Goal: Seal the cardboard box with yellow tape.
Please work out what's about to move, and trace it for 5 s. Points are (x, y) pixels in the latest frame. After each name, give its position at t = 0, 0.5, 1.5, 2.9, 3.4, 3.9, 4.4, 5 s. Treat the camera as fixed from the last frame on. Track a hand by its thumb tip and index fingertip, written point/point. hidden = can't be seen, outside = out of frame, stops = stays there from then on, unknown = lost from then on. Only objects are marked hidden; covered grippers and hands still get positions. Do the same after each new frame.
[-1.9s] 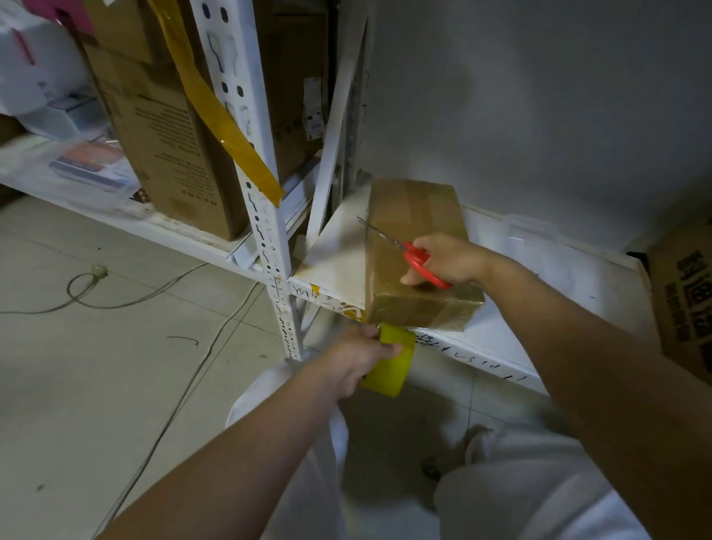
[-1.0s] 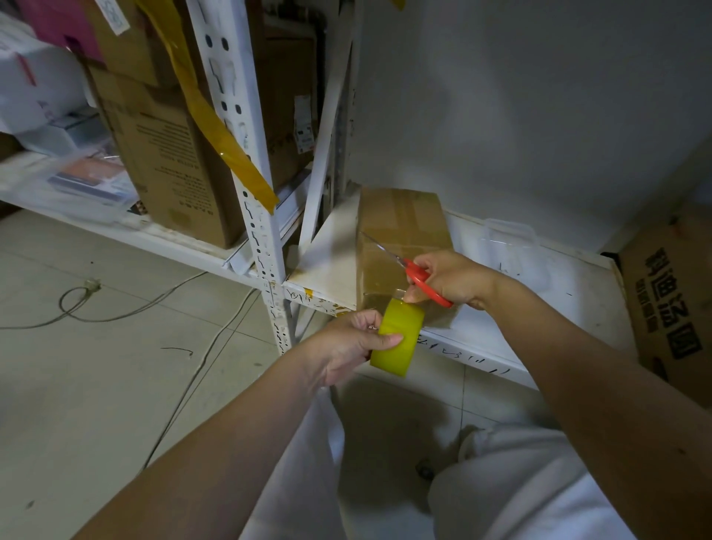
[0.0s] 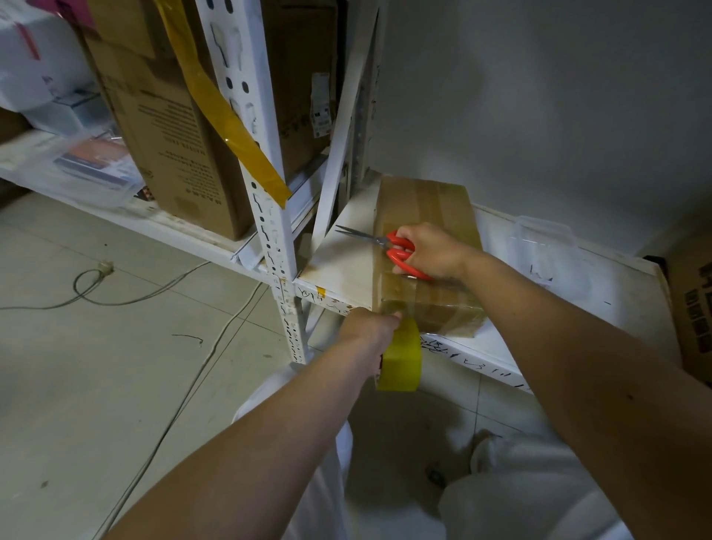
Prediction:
yellow tape roll: (399, 356) (399, 356) (398, 360) (386, 363) (387, 364) (384, 365) (387, 370) (372, 377)
red-handled scissors: (389, 245) (383, 254) (412, 258) (452, 341) (435, 334) (440, 338) (433, 260) (401, 291)
left hand: (404, 309)/(389, 320) (401, 310)/(388, 320) (410, 328)/(393, 327) (394, 334)/(400, 334) (396, 335)/(401, 335) (398, 335)/(400, 336) (401, 341)/(400, 338) (395, 333)/(386, 340)
right hand: (389, 270)/(390, 253) (383, 278)/(386, 259) (386, 292)/(418, 257) (444, 355)/(449, 357) (421, 346)/(443, 353) (429, 358)/(455, 355) (418, 288)/(441, 264) (387, 311)/(412, 275)

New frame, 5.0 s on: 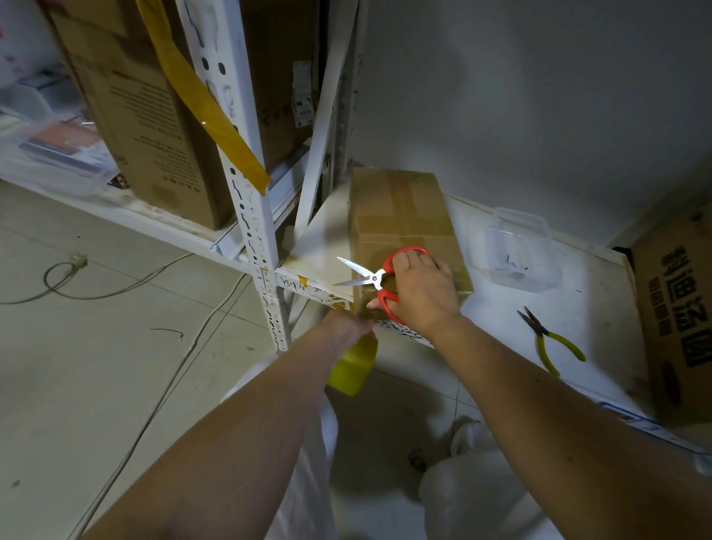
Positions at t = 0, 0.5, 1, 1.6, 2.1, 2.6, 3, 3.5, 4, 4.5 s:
small cardboard box: (405, 237) (407, 236) (407, 238) (405, 236) (409, 238) (398, 264) (406, 266) (406, 266) (409, 267) (400, 260)
yellow tape roll: (354, 364) (352, 369) (327, 345) (389, 370) (355, 358) (325, 346) (316, 336) (316, 338) (306, 308) (309, 272)
red-handled scissors: (382, 278) (379, 271) (392, 262) (407, 263) (373, 263) (430, 301) (445, 298) (446, 295) (498, 304) (494, 294)
left hand: (375, 320)/(368, 328) (369, 328)/(369, 337) (338, 291)/(334, 307) (416, 303)/(416, 333) unknown
right hand: (368, 298)/(392, 263) (358, 291)/(394, 261) (366, 272)/(401, 261) (385, 274)/(422, 261) (367, 274)/(400, 252) (427, 312)/(438, 288) (442, 307)/(452, 285) (445, 307)/(455, 287) (453, 313)/(493, 302) (447, 309)/(485, 301)

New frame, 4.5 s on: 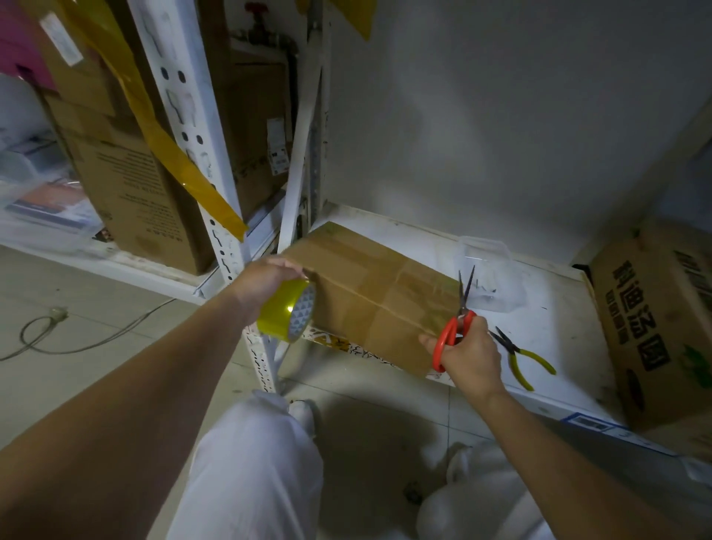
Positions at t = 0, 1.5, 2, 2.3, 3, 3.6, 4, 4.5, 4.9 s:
small cardboard box: (373, 292) (420, 233) (382, 248) (383, 256) (379, 264) stops
yellow tape roll: (287, 310) (374, 297) (381, 338) (381, 352) (318, 333) (325, 386) (373, 396) (355, 381) (342, 364)
red-handled scissors: (459, 317) (448, 280) (428, 318) (440, 312) (399, 295) (398, 301) (396, 311) (403, 278) (395, 273)
left hand: (302, 272)/(306, 273) (400, 264)/(399, 270) (422, 316)/(424, 321) (418, 332)/(419, 337) (350, 306)/(352, 314) (352, 347)/(353, 353) (381, 356)/(387, 356) (370, 345)/(377, 346) (349, 326)/(355, 336)
right hand: (419, 335)/(453, 324) (433, 271)/(430, 284) (413, 303)/(410, 317) (428, 301)/(422, 314) (373, 306)/(386, 312) (368, 331)/(384, 318) (381, 345)/(386, 331) (392, 304)/(390, 289) (374, 303)/(381, 287)

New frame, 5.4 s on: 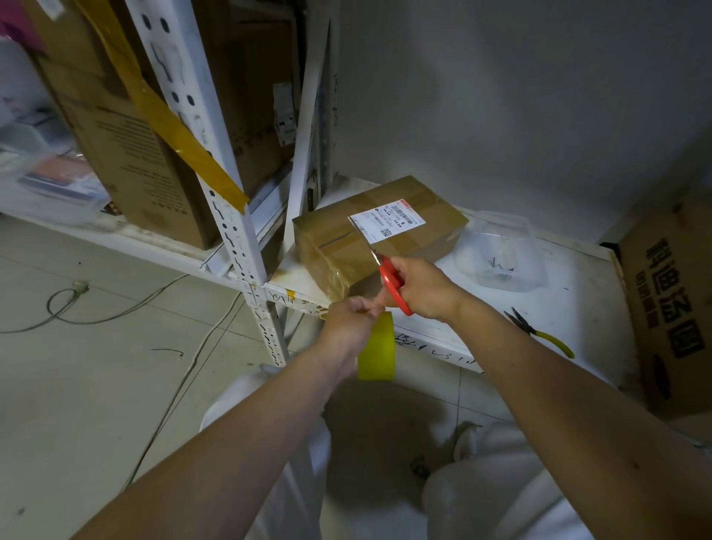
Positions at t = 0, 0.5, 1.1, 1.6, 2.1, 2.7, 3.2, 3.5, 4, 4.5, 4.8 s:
yellow tape roll: (376, 347) (393, 326) (395, 342) (402, 321) (393, 320) (393, 320) (386, 323) (386, 321) (366, 319) (336, 311) (341, 321)
red-handled scissors: (386, 271) (372, 254) (401, 243) (356, 226) (347, 228) (348, 233) (361, 241) (360, 241) (347, 242) (330, 239) (329, 239)
left hand: (379, 309)/(382, 310) (406, 300)/(349, 289) (390, 304)/(380, 312) (393, 301)/(370, 304) (380, 300)/(364, 305) (385, 296)/(370, 301) (397, 297)/(367, 297) (392, 291)/(360, 300) (363, 291)/(348, 291) (329, 279)/(315, 273) (334, 294)/(322, 290)
right hand: (370, 306)/(380, 286) (366, 278)/(373, 269) (394, 267)/(397, 254) (354, 258)/(359, 243) (344, 261)/(350, 244) (338, 269)/(353, 230) (350, 279)/(365, 240) (349, 277)/(365, 239) (333, 270)/(356, 240) (314, 260)/(345, 238) (311, 261)/(344, 240)

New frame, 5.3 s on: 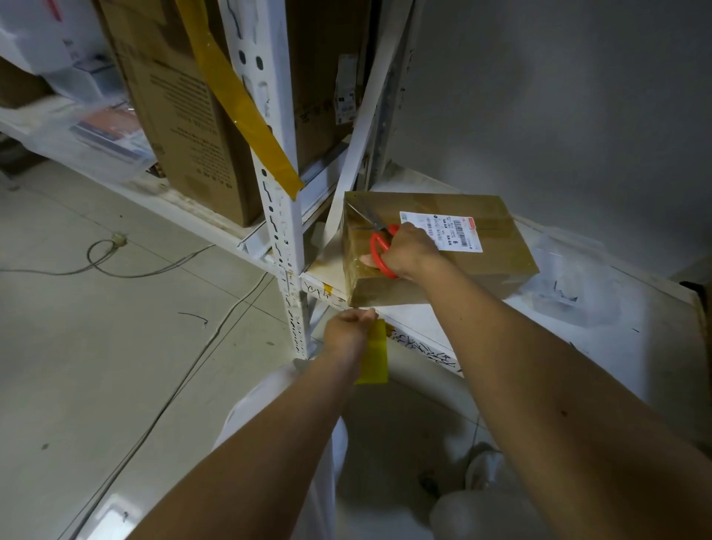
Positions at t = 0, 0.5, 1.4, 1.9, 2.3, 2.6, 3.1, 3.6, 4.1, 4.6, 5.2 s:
yellow tape roll: (372, 352) (363, 346) (360, 346) (348, 364) (364, 373) (361, 375) (363, 381) (365, 381) (364, 375) (372, 334) (389, 305)
red-handled scissors: (380, 236) (443, 318) (410, 307) (436, 319) (395, 254) (378, 264) (375, 259) (371, 269) (407, 255) (531, 244) (515, 295)
left hand: (374, 312)/(376, 318) (375, 303)/(372, 308) (380, 306)/(372, 311) (368, 325)/(358, 326) (390, 326)/(375, 339) (385, 329)/(371, 340) (385, 334)/(380, 347) (387, 337)/(382, 348) (387, 333)/(382, 342) (387, 290)/(386, 299) (416, 270)/(409, 279)
right hand: (355, 260)/(393, 239) (438, 339)/(448, 335) (398, 324)/(422, 320) (427, 339)/(450, 332) (380, 280)/(404, 243) (367, 280)/(391, 249) (350, 281)/(394, 253) (365, 290)/(389, 261) (395, 271)/(409, 253) (519, 254)/(531, 262) (486, 312)/(490, 319)

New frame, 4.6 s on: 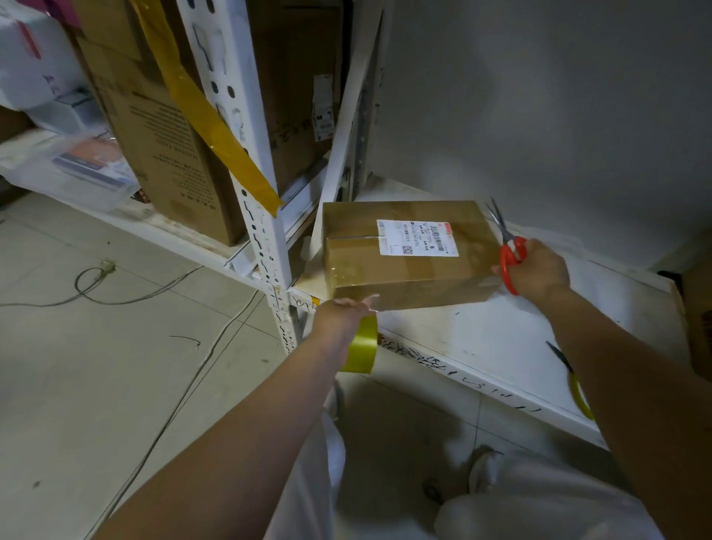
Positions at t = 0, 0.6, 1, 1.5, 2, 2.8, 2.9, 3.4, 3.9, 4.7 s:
yellow tape roll: (360, 343) (374, 313) (411, 376) (433, 414) (437, 379) (423, 362) (422, 362) (422, 366) (422, 369) (415, 368)
red-handled scissors: (508, 245) (495, 296) (483, 317) (488, 332) (493, 310) (473, 273) (473, 272) (474, 280) (475, 290) (478, 279)
left hand: (373, 298)/(373, 308) (399, 277)/(392, 286) (427, 346)/(440, 349) (462, 384)/(471, 379) (463, 357)/(431, 341) (456, 309)/(434, 311) (454, 310)/(432, 312) (456, 315)/(432, 318) (453, 334)/(430, 331) (443, 346)/(412, 335)
right hand: (498, 255)/(511, 263) (469, 314)/(473, 320) (455, 347)/(458, 323) (459, 360)/(480, 352) (480, 319)/(489, 322) (474, 286)/(487, 272) (473, 285)/(485, 273) (464, 286)/(493, 291) (453, 293)/(481, 305) (443, 308)/(481, 290)

